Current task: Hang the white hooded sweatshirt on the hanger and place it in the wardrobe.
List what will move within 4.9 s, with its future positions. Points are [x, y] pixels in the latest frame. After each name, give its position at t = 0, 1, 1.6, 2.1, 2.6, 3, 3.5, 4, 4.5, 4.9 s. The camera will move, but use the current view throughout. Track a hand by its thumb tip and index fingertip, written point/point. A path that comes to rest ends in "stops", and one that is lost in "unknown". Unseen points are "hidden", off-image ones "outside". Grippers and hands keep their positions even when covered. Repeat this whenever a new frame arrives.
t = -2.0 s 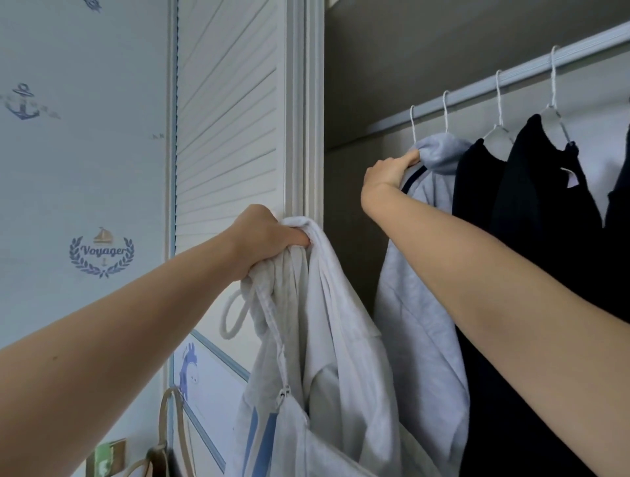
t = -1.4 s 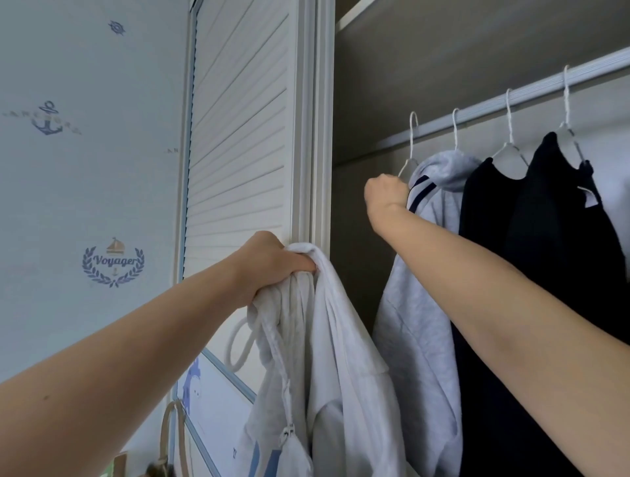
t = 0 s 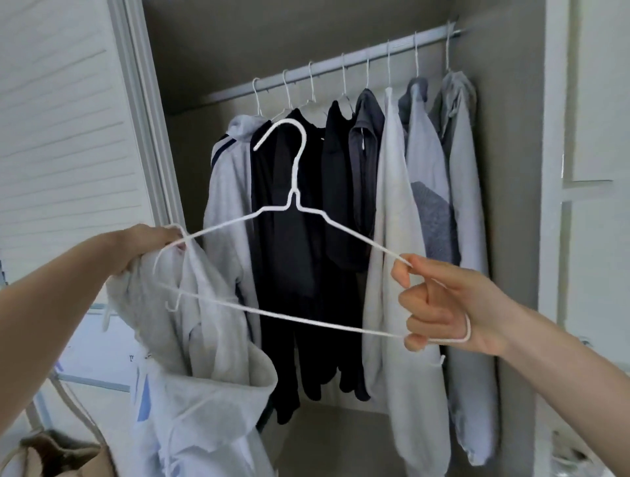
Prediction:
white hooded sweatshirt: [192, 379] [249, 328] [259, 338] [243, 380] [284, 397] [278, 380] [251, 401] [212, 392] [233, 390] [244, 398]
white wire hanger: [293, 221] [301, 190] [310, 175] [219, 182] [209, 260] [212, 248] [237, 211] [155, 216] [176, 208] [227, 220]
left hand: [191, 242]/[172, 259] [263, 172]/[253, 190] [268, 177]/[244, 175] [180, 211]/[158, 230] [153, 325]/[177, 329] [177, 307]/[193, 325] [188, 259]/[189, 276] [108, 245]/[91, 278] [119, 242]/[103, 267] [155, 225]/[125, 266]
right hand: [404, 260]/[403, 285] [409, 223]/[419, 261] [319, 317]/[316, 286] [359, 329]/[367, 320] [385, 263]/[380, 248] [374, 207]/[367, 204] [271, 207]/[251, 204] [331, 261]/[311, 257] [316, 245]/[326, 270] [289, 223]/[321, 240]

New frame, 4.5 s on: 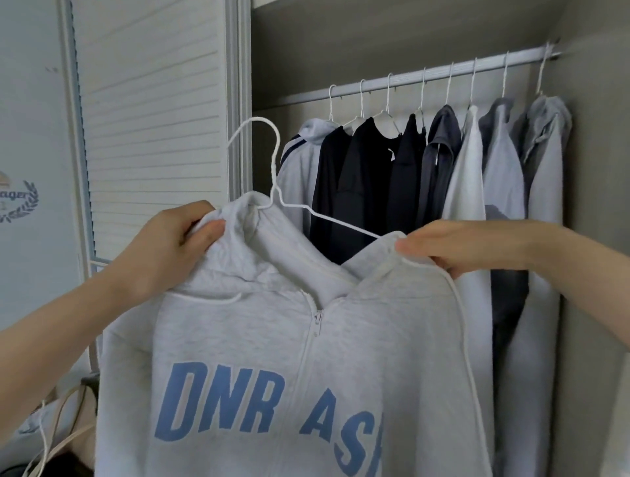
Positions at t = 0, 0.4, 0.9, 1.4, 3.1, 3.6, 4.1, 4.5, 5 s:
white hooded sweatshirt: [300, 374] [310, 383] [332, 391] [336, 377] [352, 240] [344, 227] [283, 227] [293, 214] [279, 203]
white wire hanger: [278, 200] [317, 218] [326, 215] [344, 208] [328, 124] [327, 119] [295, 112] [300, 100] [297, 103]
left hand: [221, 222]/[203, 242] [255, 212]/[219, 244] [266, 222]/[249, 246] [288, 249]/[261, 262] [272, 168]/[291, 184] [299, 186]/[306, 204] [269, 172]/[291, 181] [286, 209]/[287, 199] [273, 203]/[281, 198]
right hand: [393, 253]/[397, 279] [368, 228]/[398, 250] [382, 230]/[417, 248] [391, 217]/[426, 238] [391, 136]/[377, 147] [362, 101]/[352, 107] [281, 135]/[279, 139] [284, 125]/[290, 122] [282, 116]/[295, 115]

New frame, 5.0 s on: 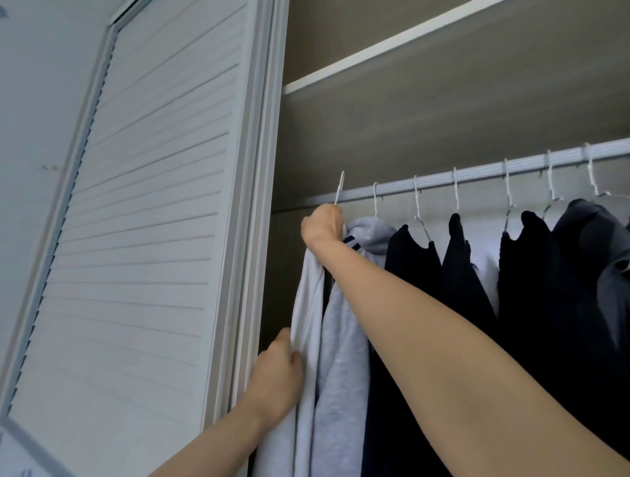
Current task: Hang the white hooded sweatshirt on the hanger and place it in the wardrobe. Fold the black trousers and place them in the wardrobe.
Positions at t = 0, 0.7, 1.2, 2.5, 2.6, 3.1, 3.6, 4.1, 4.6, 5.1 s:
white hooded sweatshirt: [303, 349] [316, 387] outside outside outside outside outside outside hidden hidden
white wire hanger: [337, 199] [349, 226] [349, 226] hidden hidden hidden hidden hidden hidden hidden
left hand: [292, 348]/[306, 339] [303, 404]/[295, 364] outside unknown
right hand: [313, 217]/[330, 216] [310, 301]/[314, 249] [336, 372]/[336, 323] unknown

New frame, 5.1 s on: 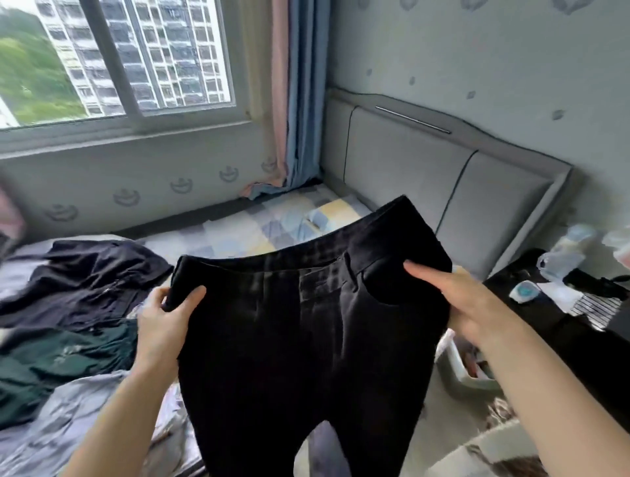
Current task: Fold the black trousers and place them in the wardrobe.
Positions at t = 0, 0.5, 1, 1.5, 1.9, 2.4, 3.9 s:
black trousers: [310, 354] [239, 275] [265, 250] [258, 266] [241, 275] [250, 304] [263, 301]
left hand: [203, 286]/[195, 291] [151, 226]/[159, 233] [174, 224]/[178, 230] [179, 255]/[182, 262] [183, 231]/[164, 223] [261, 329]/[265, 330] [288, 321]/[287, 320]
right hand: [401, 268]/[395, 268] [316, 203]/[314, 204] [308, 181]/[305, 182] [295, 219]/[295, 223] [257, 209]/[264, 206] [307, 310]/[304, 309] [329, 298]/[334, 303]

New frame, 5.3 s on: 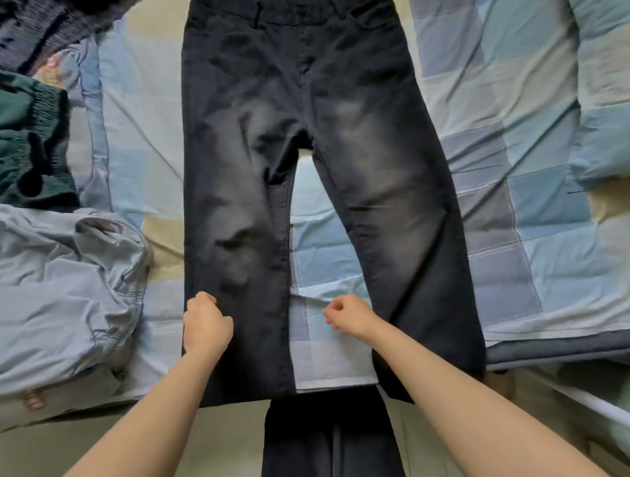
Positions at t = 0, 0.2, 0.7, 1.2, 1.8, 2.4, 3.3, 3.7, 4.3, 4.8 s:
black trousers: [320, 167] [311, 164] [301, 179] [309, 157] [315, 139] [281, 148] [245, 153] [259, 154] [256, 161] [251, 172]
left hand: [224, 321]/[212, 306] [218, 321]/[187, 313] [198, 353]/[194, 353] [248, 184]/[243, 163] [345, 147]/[331, 139] [270, 116]/[281, 119] [196, 125]/[195, 128] [188, 74]/[192, 79] [195, 69]/[184, 70] [206, 161]/[207, 165]
right hand: [326, 313]/[328, 322] [283, 308]/[293, 310] [310, 372]/[313, 378] [384, 150]/[384, 158] [390, 98]/[400, 87] [294, 58]/[268, 40] [210, 45]/[185, 22] [250, 21]/[285, 34] [308, 57]/[306, 62] [296, 147]/[293, 140]

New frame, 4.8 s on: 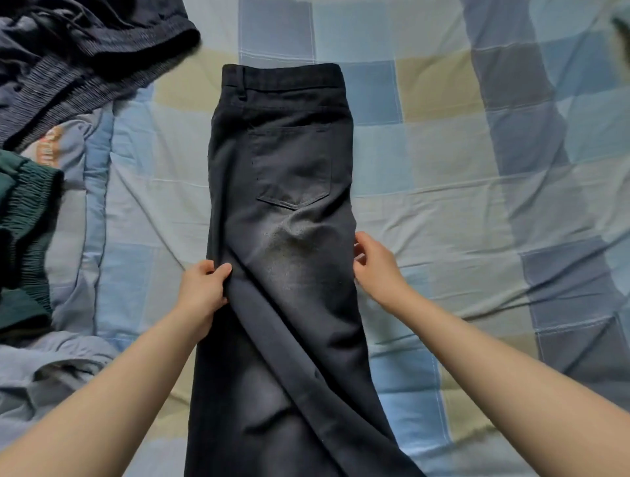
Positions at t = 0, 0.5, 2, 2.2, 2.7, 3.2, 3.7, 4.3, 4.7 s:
black trousers: [285, 285] [290, 296] [288, 348] [283, 352] [275, 375] [278, 355] [284, 352] [277, 423] outside
left hand: [227, 265]/[229, 272] [213, 257]/[213, 269] outside outside outside outside outside outside outside
right hand: [346, 258]/[342, 248] [392, 248]/[381, 263] outside outside outside outside outside outside outside

